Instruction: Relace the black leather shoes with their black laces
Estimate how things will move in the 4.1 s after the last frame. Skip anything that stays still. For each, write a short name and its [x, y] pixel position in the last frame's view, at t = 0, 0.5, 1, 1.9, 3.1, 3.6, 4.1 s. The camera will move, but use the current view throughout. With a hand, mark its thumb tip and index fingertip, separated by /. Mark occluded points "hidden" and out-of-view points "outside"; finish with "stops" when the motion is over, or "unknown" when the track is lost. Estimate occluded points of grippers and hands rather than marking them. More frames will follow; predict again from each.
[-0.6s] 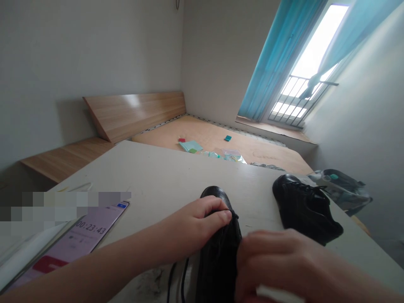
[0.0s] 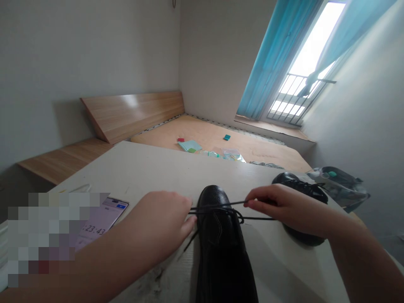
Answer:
black leather shoe: [222, 246] [222, 246] [222, 246] [232, 248] [219, 239] [227, 254] [231, 254]
black shoelace: [224, 206] [231, 168] [229, 180] [253, 205] [251, 223] stops
black insole: hidden hidden hidden hidden hidden [272, 223] [291, 230]
left hand: [195, 213]/[188, 220] [191, 168]/[185, 187] [200, 171]/[215, 192] [229, 288]/[227, 260] outside/[228, 225] outside/[227, 224] outside/[217, 291]
right hand: [245, 209]/[251, 218] [275, 176]/[283, 190] [266, 181]/[255, 186] [246, 198]/[254, 209] unknown

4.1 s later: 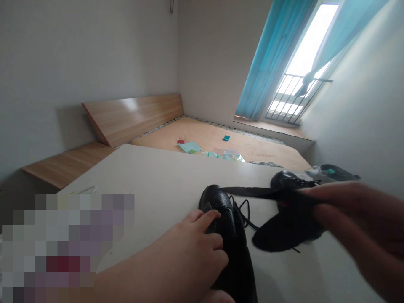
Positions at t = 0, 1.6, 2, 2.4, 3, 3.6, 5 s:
black leather shoe: [231, 246] [229, 256] [227, 250] [226, 254] [222, 260] [223, 253] [189, 184]
black shoelace: [246, 215] [246, 215] [249, 209] [327, 132] [216, 207] [219, 207] [185, 168]
black insole: [284, 221] hidden [237, 226] [234, 231] [224, 253] hidden [194, 166]
left hand: outside/[219, 279] [223, 265]/[232, 245] [225, 268]/[230, 244] [223, 272]/[228, 248] [218, 280]/[221, 253] [209, 257]/[220, 251] unknown
right hand: [314, 207]/[307, 188] [250, 223]/[246, 198] [252, 207]/[247, 208] [367, 125]/[303, 103] [228, 215]/[219, 211] [239, 274]/[216, 266] [208, 197]/[218, 180]

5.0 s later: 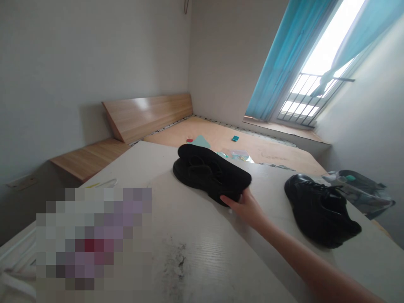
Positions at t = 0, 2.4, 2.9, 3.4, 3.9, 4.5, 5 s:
black leather shoe: [208, 181] [167, 151] stops
black leather shoe: [319, 211] [249, 240] [251, 241] [250, 239] [251, 235] [250, 241] [250, 240]
black shoelace: [324, 191] [266, 217] [290, 210] [285, 224] [279, 243] [266, 215] [268, 223]
black insole: [216, 163] [167, 134] stops
right hand: [223, 195]/[232, 180] [271, 228]/[270, 224] [332, 191]/[332, 212] unknown

